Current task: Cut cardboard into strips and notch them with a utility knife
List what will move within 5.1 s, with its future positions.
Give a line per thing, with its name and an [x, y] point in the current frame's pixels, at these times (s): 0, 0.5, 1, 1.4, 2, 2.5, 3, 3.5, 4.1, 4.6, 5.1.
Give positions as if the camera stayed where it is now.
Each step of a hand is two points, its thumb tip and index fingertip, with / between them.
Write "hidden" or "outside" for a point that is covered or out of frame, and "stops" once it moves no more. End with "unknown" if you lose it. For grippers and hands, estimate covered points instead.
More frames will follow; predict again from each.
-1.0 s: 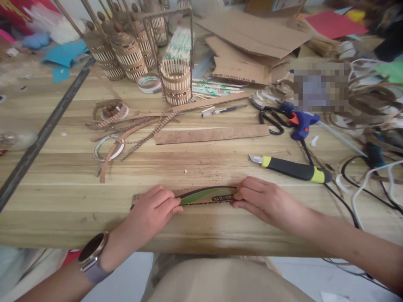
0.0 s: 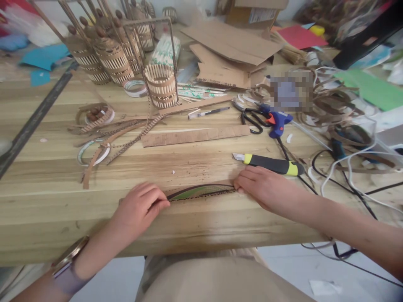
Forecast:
wide cardboard strip with green and black print: [188, 194] [187, 189] [189, 190] [194, 184] [172, 200] [170, 202] [163, 214] [160, 212] [164, 197] stops
black and yellow utility knife: [269, 164] [269, 164] [269, 164] [269, 164] [275, 161] [277, 217] [283, 250] [276, 255] [274, 210] [243, 208] [237, 210]
left hand: [168, 197]/[162, 207] [167, 192]/[161, 196] [149, 187]/[148, 190] [196, 198]/[200, 191] [200, 196]/[201, 203] [203, 198]/[205, 198] [200, 218]/[211, 219] [197, 217]/[217, 217] [192, 207]/[196, 200] [186, 216]/[194, 207] [188, 215]/[195, 207]
right hand: [246, 184]/[238, 192] [234, 180]/[239, 182] [245, 176]/[249, 180] [245, 178]/[249, 181] [280, 168]/[267, 160] [290, 223]/[257, 200] [288, 249]/[287, 268] [278, 260]/[281, 267] [283, 217]/[271, 205] [285, 212]/[238, 198] [291, 219]/[237, 201]

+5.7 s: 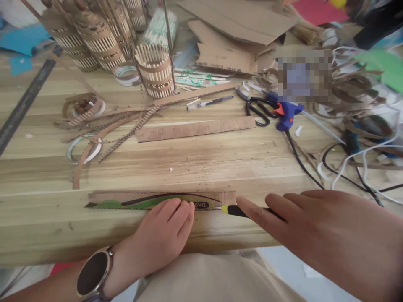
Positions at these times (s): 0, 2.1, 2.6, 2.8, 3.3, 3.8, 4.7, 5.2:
wide cardboard strip with green and black print: [161, 200] [161, 199] [177, 197] [178, 195] [179, 196] [179, 196] [182, 194] [197, 189]
black and yellow utility knife: [238, 211] hidden [255, 193] [241, 193] [211, 193] [203, 196] hidden hidden
left hand: [185, 216]/[194, 206] [183, 214]/[195, 205] [152, 205]/[162, 196] [156, 208]/[165, 199] [164, 212]/[173, 202] [163, 211]/[172, 202] [159, 212]/[171, 203] [174, 205]/[181, 197]

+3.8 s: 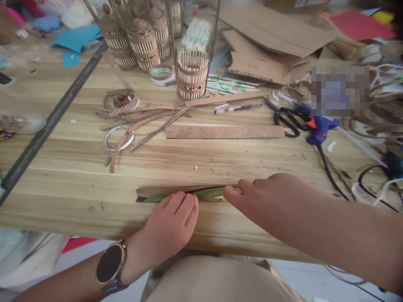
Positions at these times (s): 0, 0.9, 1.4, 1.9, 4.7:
wide cardboard strip with green and black print: [205, 194] [207, 192] [222, 190] [212, 193] [221, 192]
left hand: [189, 206]/[197, 199] [185, 206]/[195, 199] [199, 202]/[206, 195] [182, 209]/[190, 198] [185, 202]/[184, 201]

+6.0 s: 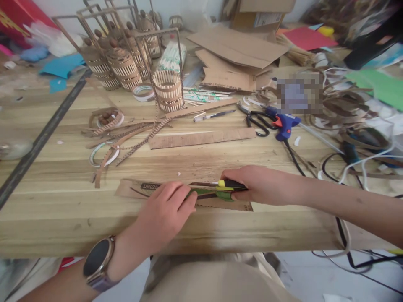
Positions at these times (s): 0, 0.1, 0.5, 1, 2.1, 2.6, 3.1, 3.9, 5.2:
wide cardboard strip with green and black print: [192, 195] [192, 194] [189, 191] [183, 190] [180, 192] [182, 192] [198, 196] [203, 181] [206, 203]
black and yellow utility knife: [233, 185] [232, 183] [253, 190] hidden hidden [306, 197] [243, 185] [177, 184] [184, 187]
narrow printed cardboard strip: hidden hidden hidden hidden hidden hidden hidden [226, 163] [234, 165]
left hand: [195, 204]/[194, 196] [193, 200]/[194, 193] [188, 199]/[195, 193] [189, 199]/[203, 192] [189, 198]/[201, 191] [196, 199]/[207, 191] [160, 208]/[162, 196] [165, 211]/[164, 196] [163, 213]/[166, 203]
right hand: [234, 194]/[231, 193] [232, 193]/[231, 192] [248, 192]/[256, 195] unknown

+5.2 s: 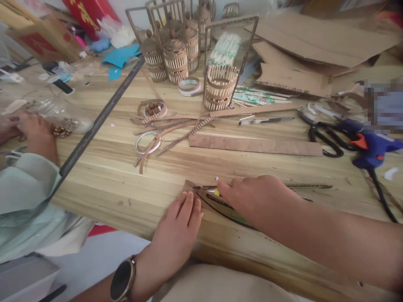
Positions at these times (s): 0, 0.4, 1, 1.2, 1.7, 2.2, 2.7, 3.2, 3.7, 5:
wide cardboard strip with green and black print: [242, 218] [256, 222] [263, 200] [281, 225] hidden hidden [280, 159] [287, 165] [281, 166] [284, 156]
black and yellow utility knife: [218, 193] [269, 191] [306, 150] [325, 158] stops
narrow printed cardboard strip: [290, 185] [247, 188] [255, 181] [263, 189] [324, 207] hidden [260, 156] [276, 151] [268, 145] [333, 84]
left hand: [194, 214]/[197, 203] [191, 193]/[196, 183] [200, 198]/[196, 207] [208, 217]/[202, 224] [267, 245]/[262, 261] unknown
right hand: [248, 198]/[230, 195] [281, 195]/[280, 199] [292, 181]/[290, 188] [243, 297]/[241, 292] [297, 271]/[282, 284] [284, 220]/[281, 220] [252, 203]/[262, 223] [264, 194]/[254, 214] [266, 197]/[257, 205] [304, 170]/[297, 181]

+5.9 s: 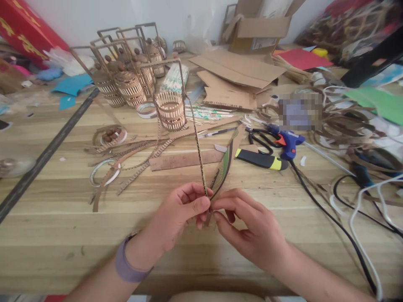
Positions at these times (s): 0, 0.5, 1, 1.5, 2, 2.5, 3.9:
narrow printed cardboard strip: [200, 155] [198, 154] [199, 154] [213, 161] [211, 160] [211, 161] [216, 161]
left hand: [219, 197]/[211, 196] [220, 198]/[207, 201] [220, 200]/[209, 203] [213, 207]/[215, 215] [206, 209]/[206, 224] [204, 206]/[213, 213] unknown
right hand: [219, 210]/[212, 212] [217, 211]/[210, 213] [218, 207]/[216, 220] [221, 203]/[218, 209] [216, 207]/[214, 214] [218, 210]/[216, 206] [225, 204]/[227, 209]

